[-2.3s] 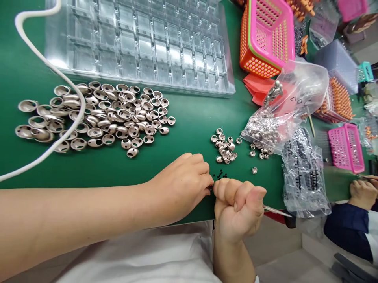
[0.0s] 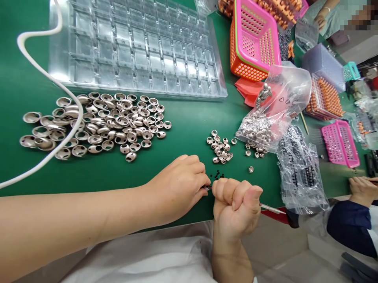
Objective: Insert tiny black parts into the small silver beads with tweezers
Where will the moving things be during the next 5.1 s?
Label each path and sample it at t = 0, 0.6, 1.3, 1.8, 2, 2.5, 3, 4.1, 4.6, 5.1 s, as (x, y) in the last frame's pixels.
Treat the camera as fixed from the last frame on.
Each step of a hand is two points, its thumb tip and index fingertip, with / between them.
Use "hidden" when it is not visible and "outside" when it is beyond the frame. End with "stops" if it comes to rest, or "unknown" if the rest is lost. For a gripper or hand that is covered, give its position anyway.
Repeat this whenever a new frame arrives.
metal tweezers: (247, 200) (239, 202) (246, 199) (245, 198) (245, 198) (243, 201) (240, 204) (262, 207) (262, 208) (265, 212)
small silver bead: (207, 188) (207, 187) (207, 188) (207, 187) (208, 187) (207, 188) (205, 186) (215, 200) (213, 197) (210, 189)
left hand: (205, 189)/(206, 190) (207, 187)/(204, 192) (205, 188)/(204, 192) (205, 188)/(205, 192) (205, 188)/(204, 192) (206, 186)/(205, 193) (205, 188)/(203, 193) (213, 203)/(216, 203) (211, 199)/(215, 199) (207, 189)/(211, 190)
right hand: (256, 186)/(237, 209) (249, 188)/(231, 211) (253, 183)/(236, 207) (253, 184)/(234, 208) (252, 183)/(234, 207) (247, 184)/(230, 208) (238, 186)/(225, 208) (283, 199)/(258, 214) (282, 201)/(256, 217) (287, 205)/(256, 219)

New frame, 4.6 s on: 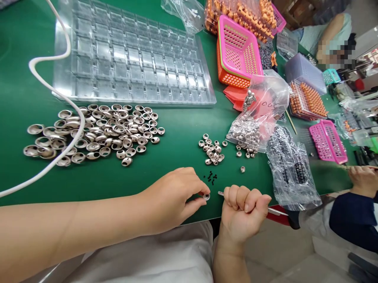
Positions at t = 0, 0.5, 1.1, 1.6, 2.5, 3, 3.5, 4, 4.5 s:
metal tweezers: (252, 204) (254, 207) (257, 198) (254, 188) (244, 186) (242, 190) stops
small silver bead: (206, 197) (203, 189) (204, 179) (205, 172) (211, 173) (209, 170) (207, 171) (204, 178) (204, 180)
left hand: (205, 198)/(209, 199) (201, 190)/(205, 191) (201, 182)/(204, 180) (205, 176)/(206, 172) (218, 175)/(208, 177) (215, 170)/(206, 173) (214, 170)/(205, 175) (210, 182)/(201, 182) (210, 185)/(200, 184)
right hand: (270, 196)/(248, 213) (272, 198)/(247, 215) (258, 191)/(256, 179) (247, 183)/(252, 168) (240, 186)/(254, 170) (239, 186)/(240, 173) (239, 188)/(239, 175) (236, 188)/(235, 176) (234, 189)/(230, 178)

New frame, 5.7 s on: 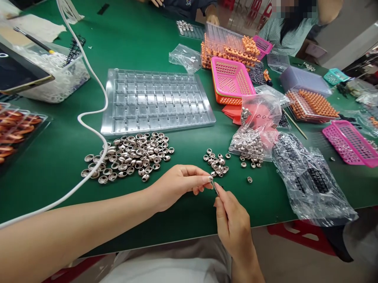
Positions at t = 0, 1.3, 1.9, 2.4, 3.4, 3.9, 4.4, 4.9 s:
metal tweezers: (221, 200) (225, 203) (230, 202) (235, 205) (245, 203) (245, 204) (244, 206) (263, 209)
left hand: (215, 180)/(212, 182) (217, 180)/(212, 184) (218, 184)/(214, 190) (173, 176)/(175, 183) (205, 177)/(204, 173) (206, 204)/(201, 190) (203, 194)/(205, 196) (205, 196)/(206, 197)
right hand: (219, 202)/(215, 184) (221, 203)/(217, 184) (226, 202)/(222, 184) (229, 204)/(225, 186) (246, 201)/(241, 188) (250, 201)/(255, 187) (252, 201)/(248, 187) (244, 200)/(238, 192)

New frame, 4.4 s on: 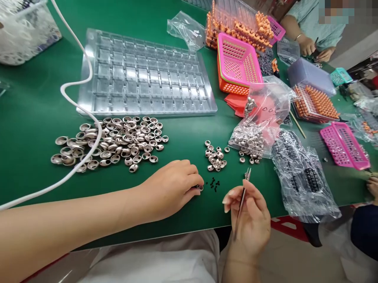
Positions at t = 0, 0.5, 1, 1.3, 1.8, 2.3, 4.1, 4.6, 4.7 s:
metal tweezers: (241, 204) (263, 210) (244, 208) (242, 208) (240, 209) (245, 216) (248, 217) (241, 195) (243, 195)
right hand: (249, 199)/(248, 185) (243, 199)/(237, 190) (221, 198)/(224, 189) (218, 197)/(220, 189) (217, 196)/(219, 189) (219, 203)/(220, 194) (225, 207)/(224, 194) (234, 196)/(276, 182) (241, 196)/(254, 176)

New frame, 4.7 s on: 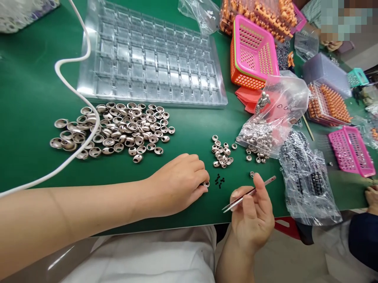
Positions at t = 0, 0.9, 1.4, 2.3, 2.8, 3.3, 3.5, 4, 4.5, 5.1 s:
metal tweezers: (249, 194) (248, 206) (244, 205) (244, 201) (244, 200) (244, 203) (243, 203) (244, 202) (240, 199) (246, 206)
right hand: (247, 195)/(262, 176) (232, 198)/(226, 193) (225, 195)/(220, 195) (224, 189)/(218, 189) (225, 186)/(219, 187) (228, 190)/(222, 190) (226, 189)/(220, 189) (224, 188)/(218, 188) (221, 181)/(214, 186) (227, 190)/(221, 192)

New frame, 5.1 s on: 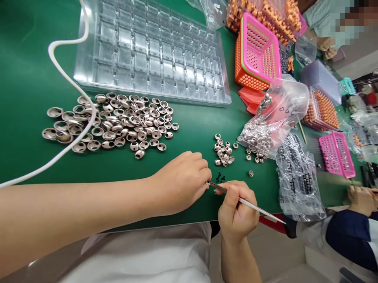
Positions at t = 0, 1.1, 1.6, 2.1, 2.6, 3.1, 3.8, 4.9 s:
metal tweezers: (247, 204) (243, 197) (263, 196) (264, 200) (265, 200) (266, 201) stops
small silver bead: (209, 183) (209, 184) (215, 187) (219, 191) hidden hidden hidden hidden
left hand: (207, 183)/(205, 184) (208, 182)/(206, 184) (212, 189)/(213, 189) (216, 193)/(218, 191) (170, 164)/(172, 164) (215, 150)/(215, 150) (193, 183)/(198, 187) (204, 185)/(209, 182)
right hand: (229, 188)/(223, 190) (222, 180)/(218, 188) (261, 186)/(248, 193) (263, 190)/(250, 195) (257, 190)/(246, 195) (256, 190)/(246, 195) (255, 192)/(245, 197) (260, 193)/(250, 198)

